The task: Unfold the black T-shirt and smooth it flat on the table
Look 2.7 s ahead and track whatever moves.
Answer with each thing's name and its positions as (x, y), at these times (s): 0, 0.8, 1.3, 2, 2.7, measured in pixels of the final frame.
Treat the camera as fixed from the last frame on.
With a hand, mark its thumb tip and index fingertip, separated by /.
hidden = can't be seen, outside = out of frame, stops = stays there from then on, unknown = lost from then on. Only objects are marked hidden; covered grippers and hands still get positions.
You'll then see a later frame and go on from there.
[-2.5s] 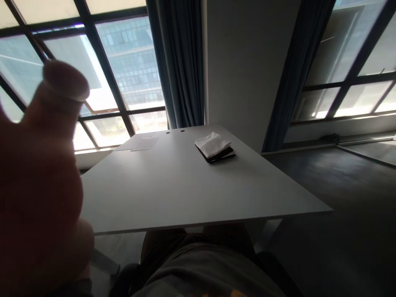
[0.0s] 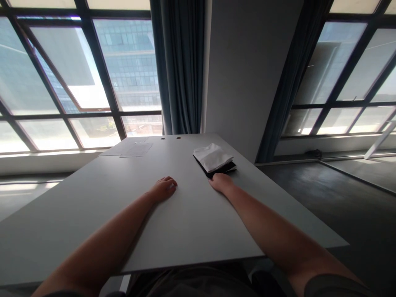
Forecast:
white T-shirt: (212, 156) (211, 156) (198, 166) (181, 173) (176, 178)
left hand: (174, 188)/(177, 186) (176, 188)/(177, 186) (190, 183)/(192, 177) (163, 176)/(162, 177) (144, 177)/(145, 173)
right hand: (208, 180)/(214, 183) (208, 176)/(211, 179) (186, 198)/(188, 198) (194, 179)/(193, 168) (202, 171)/(200, 170)

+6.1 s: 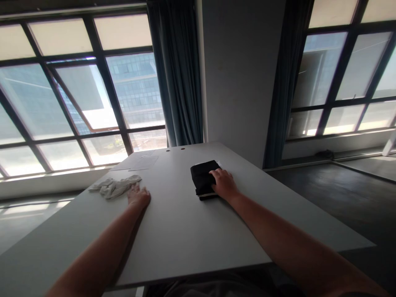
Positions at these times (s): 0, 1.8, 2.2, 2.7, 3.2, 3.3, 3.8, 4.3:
plain black T-shirt: (206, 176) (178, 197) (181, 204) (120, 150) (118, 177) (118, 183) stops
left hand: (155, 193)/(154, 188) (193, 211)/(190, 184) (183, 210)/(183, 204) (109, 128)/(97, 123) unknown
right hand: (213, 183)/(210, 174) (198, 191)/(195, 190) (195, 193)/(197, 196) (195, 202)/(197, 205) (196, 204)/(197, 206) (196, 203)/(197, 206) (212, 185)/(210, 180) (203, 185)/(199, 185)

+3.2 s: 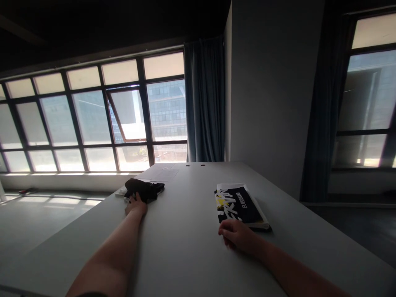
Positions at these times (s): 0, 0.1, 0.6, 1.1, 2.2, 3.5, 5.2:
black T-shirt with white and yellow print: (238, 205) (238, 205) (234, 204) (235, 208) (227, 249) (217, 237) (167, 165)
right hand: (220, 234)/(221, 237) (220, 232)/(221, 236) (238, 213)/(236, 206) (230, 213)/(225, 211) (241, 203)/(240, 208) (223, 243)/(222, 244) (220, 241)/(212, 237)

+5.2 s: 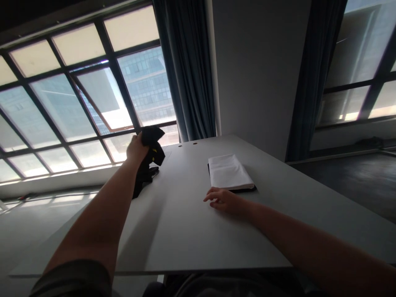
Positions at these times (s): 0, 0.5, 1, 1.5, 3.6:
black T-shirt with white and yellow print: (152, 147) (116, 182) (114, 185) stops
white T-shirt: (228, 172) (228, 172) (228, 172) (228, 171) (213, 181)
left hand: (145, 141)/(139, 133) (144, 183)/(136, 180) (148, 183)/(144, 178) (180, 187)/(183, 186) (202, 190)/(204, 183)
right hand: (211, 205)/(204, 203) (212, 208)/(205, 209) (215, 198)/(207, 195) (231, 176)/(228, 177) (248, 163)/(245, 156)

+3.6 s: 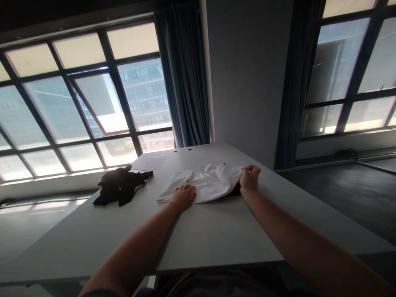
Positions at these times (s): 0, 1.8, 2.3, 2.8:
white T-shirt: (204, 183) (201, 191) (150, 182) (118, 176)
left hand: (195, 194)/(196, 188) (202, 197)/(204, 197) unknown
right hand: (236, 168)/(234, 161) (212, 188)/(211, 184) (207, 200)/(202, 199) (207, 203)/(203, 203)

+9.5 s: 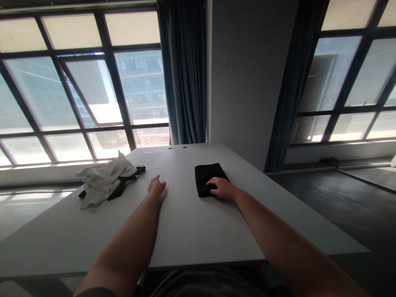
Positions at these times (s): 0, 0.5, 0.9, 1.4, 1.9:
plain black T-shirt: (211, 179) (211, 180) (210, 180) (204, 180) (192, 182)
left hand: (163, 182)/(159, 178) (194, 197)/(195, 189) (192, 190)/(196, 187) (177, 174)/(175, 171) (164, 176)/(163, 168)
right hand: (210, 191)/(206, 186) (218, 175)/(222, 173) (215, 176)/(214, 173) (192, 205)/(184, 201) (199, 189)/(197, 183)

